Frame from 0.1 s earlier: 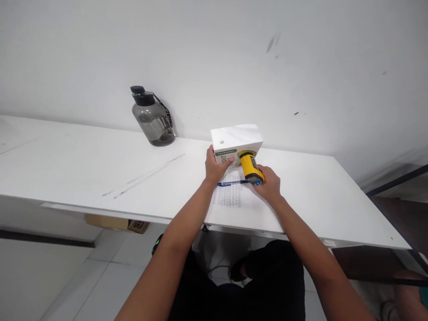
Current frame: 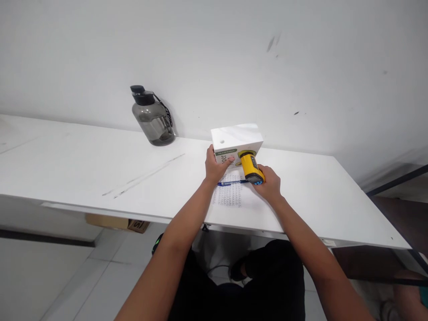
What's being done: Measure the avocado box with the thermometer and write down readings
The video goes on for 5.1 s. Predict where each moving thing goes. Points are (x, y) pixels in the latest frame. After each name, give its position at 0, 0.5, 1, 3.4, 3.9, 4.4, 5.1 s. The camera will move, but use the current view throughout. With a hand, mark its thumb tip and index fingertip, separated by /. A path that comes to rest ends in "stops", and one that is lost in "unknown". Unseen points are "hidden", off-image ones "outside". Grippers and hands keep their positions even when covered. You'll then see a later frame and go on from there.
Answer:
yellow infrared thermometer: (251, 169) (252, 169) (272, 159) (256, 165) stops
blue pen: (233, 183) (233, 183) (233, 183) (233, 183) (231, 183) (251, 177) (259, 184)
right hand: (251, 176)/(253, 166) (251, 176)/(253, 167) (261, 166)/(268, 162) (257, 172)/(260, 165) (245, 180)/(242, 178) (245, 178)/(244, 175) (242, 180)/(252, 189)

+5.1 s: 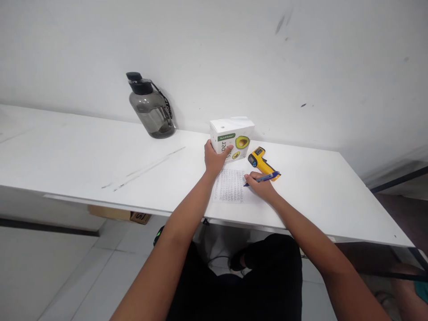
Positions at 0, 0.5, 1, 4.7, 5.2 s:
yellow infrared thermometer: (261, 162) (261, 162) (261, 162) (262, 153) (258, 159)
blue pen: (262, 179) (263, 179) (263, 180) (236, 175) (236, 175)
right hand: (244, 175)/(254, 185) (245, 176)/(253, 185) (245, 176)/(253, 185) (260, 163)/(268, 155) (255, 170)/(259, 155)

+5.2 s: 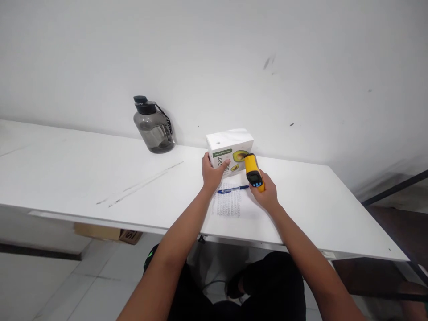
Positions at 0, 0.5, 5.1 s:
yellow infrared thermometer: (253, 173) (250, 177) (262, 177)
blue pen: (233, 189) (233, 189) (261, 192)
right hand: (251, 184)/(254, 170) (247, 188)/(251, 175) (247, 181)/(241, 190)

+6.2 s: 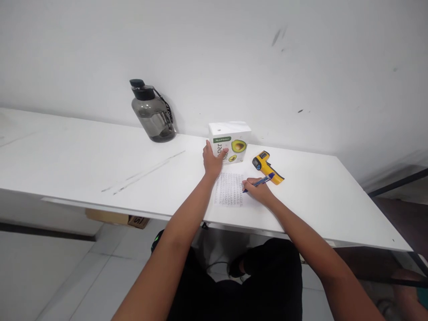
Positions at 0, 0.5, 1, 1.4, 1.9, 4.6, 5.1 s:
blue pen: (259, 183) (259, 182) (259, 182) (260, 181) (261, 180) (244, 174) (244, 174)
right hand: (243, 182)/(245, 191) (243, 181)/(246, 190) (244, 180)/(245, 190) (244, 180)/(246, 189) (245, 179)/(248, 190) (261, 170)/(268, 164) (260, 170)/(267, 167)

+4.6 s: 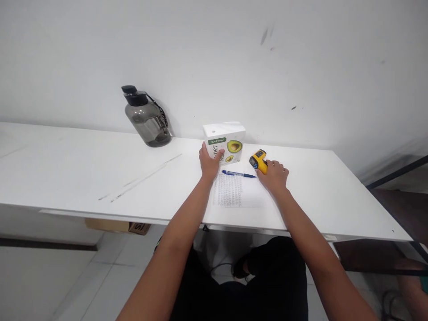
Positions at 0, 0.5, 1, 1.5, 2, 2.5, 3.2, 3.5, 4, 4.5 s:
yellow infrared thermometer: (259, 161) (259, 162) (260, 161) (243, 167) (243, 166) (243, 166) (243, 166) (256, 157) stops
left hand: (223, 148)/(206, 139) (223, 149)/(206, 139) (218, 147)/(208, 142) (220, 147)/(211, 144) (222, 149)/(214, 146) (223, 150)/(214, 146) (222, 149)/(213, 145) (218, 147)/(209, 143) stops
right hand: (258, 169)/(265, 162) (258, 169)/(265, 166) (257, 167)/(264, 161) (242, 179)/(243, 164) (240, 179)/(243, 164) (240, 179)/(245, 162) (240, 178)/(244, 164) (250, 168)/(257, 158) (254, 163)/(259, 159) (253, 164)/(257, 160)

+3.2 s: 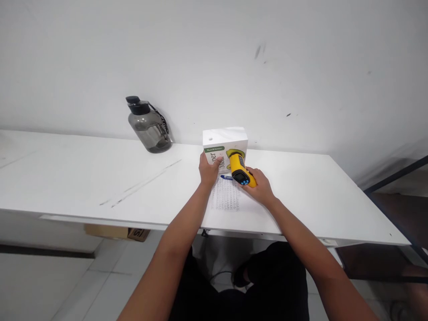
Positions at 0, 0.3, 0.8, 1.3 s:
yellow infrared thermometer: (241, 170) (254, 162) stops
right hand: (238, 183)/(243, 169) (248, 172)/(254, 163) (251, 168)/(257, 164) (250, 169)/(255, 165)

